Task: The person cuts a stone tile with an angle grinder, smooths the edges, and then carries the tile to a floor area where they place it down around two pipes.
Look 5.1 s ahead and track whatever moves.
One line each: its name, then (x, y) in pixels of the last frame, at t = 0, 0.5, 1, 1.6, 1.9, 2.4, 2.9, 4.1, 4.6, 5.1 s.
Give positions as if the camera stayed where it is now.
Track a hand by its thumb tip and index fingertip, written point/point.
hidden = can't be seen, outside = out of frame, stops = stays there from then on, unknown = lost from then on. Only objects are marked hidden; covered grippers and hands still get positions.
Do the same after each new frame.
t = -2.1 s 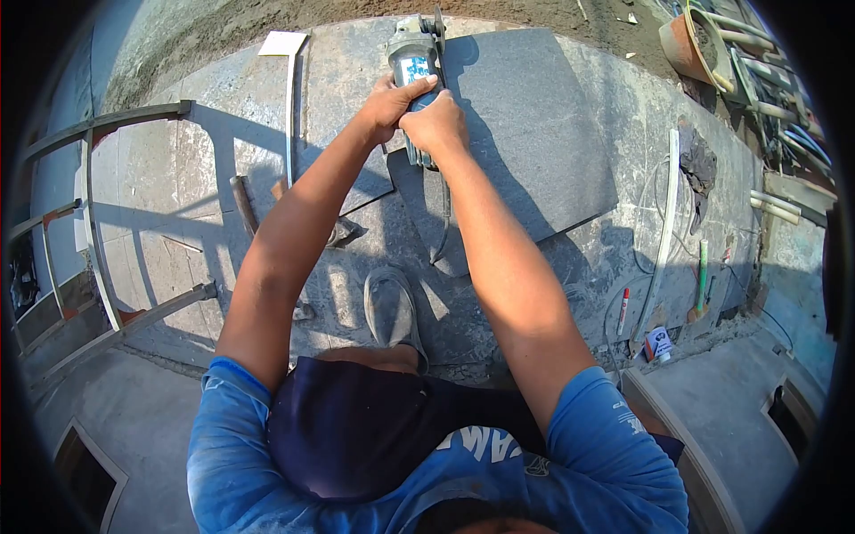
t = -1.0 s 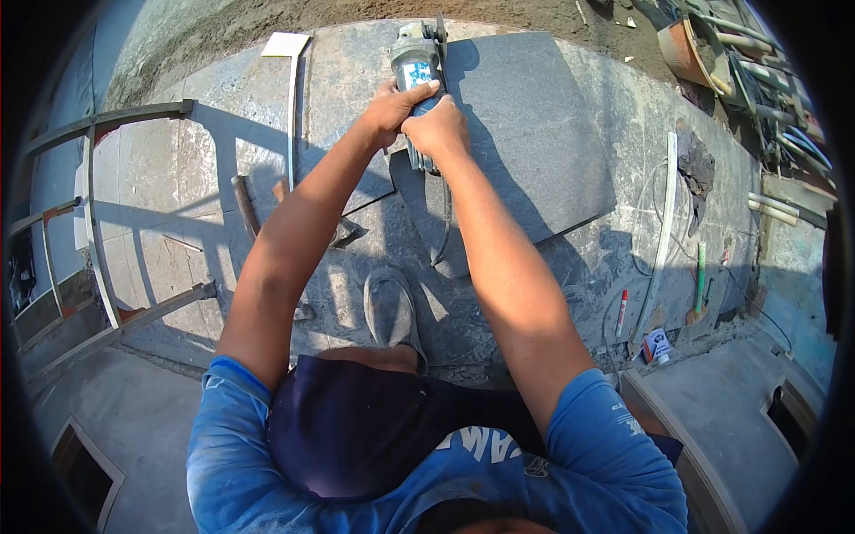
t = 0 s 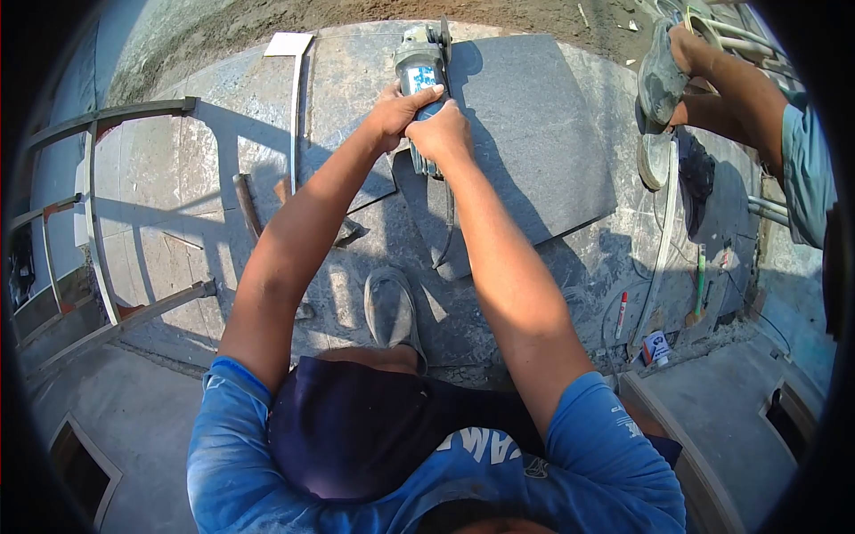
blue and silver angle grinder: (422, 80) (422, 83) (422, 86) (423, 89) (424, 90) (424, 90) (423, 93) (425, 99) stops
left hand: (441, 89)/(433, 87) (440, 92)/(433, 88) (442, 95)/(433, 91) (441, 99)/(433, 96) (441, 99)/(434, 97) (443, 99)/(434, 97) (441, 102)/(434, 99) (444, 109)/(435, 103) stops

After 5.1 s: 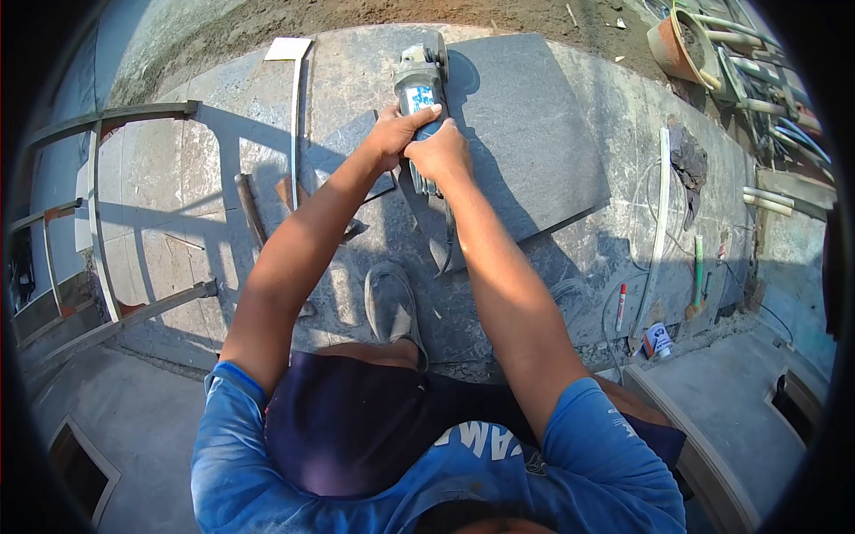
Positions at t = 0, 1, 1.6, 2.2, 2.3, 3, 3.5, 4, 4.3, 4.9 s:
left hand: (439, 110)/(431, 106) (440, 113)/(416, 95) (441, 114)/(416, 95) (441, 117)/(416, 97) (442, 117)/(417, 99) (443, 119)/(403, 101) (443, 122)/(409, 103) (445, 126)/(395, 105) (452, 131)/(382, 100) (447, 133)/(384, 103)

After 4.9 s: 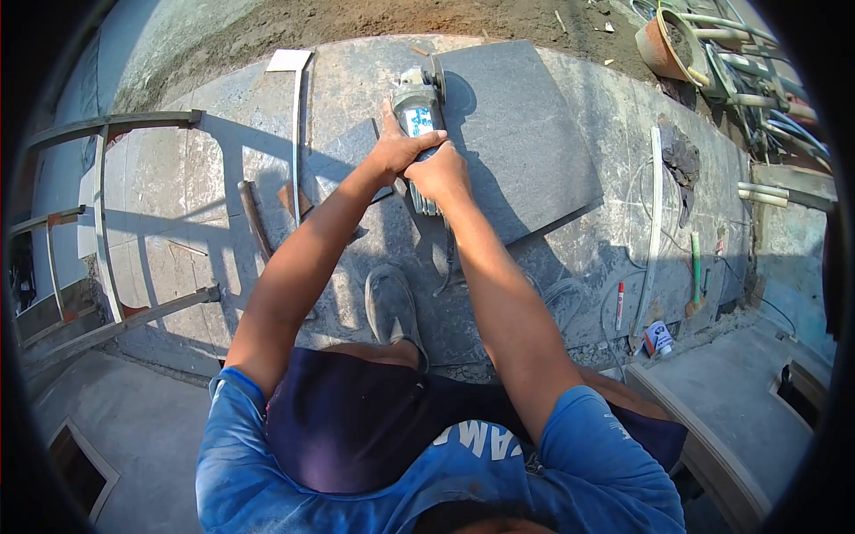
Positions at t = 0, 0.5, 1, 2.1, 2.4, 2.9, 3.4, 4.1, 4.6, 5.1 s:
left hand: (441, 137)/(381, 111) (441, 139)/(382, 110) (442, 140)/(382, 112) (443, 145)/(384, 117) (444, 145)/(384, 118) (443, 148)/(383, 118) stops

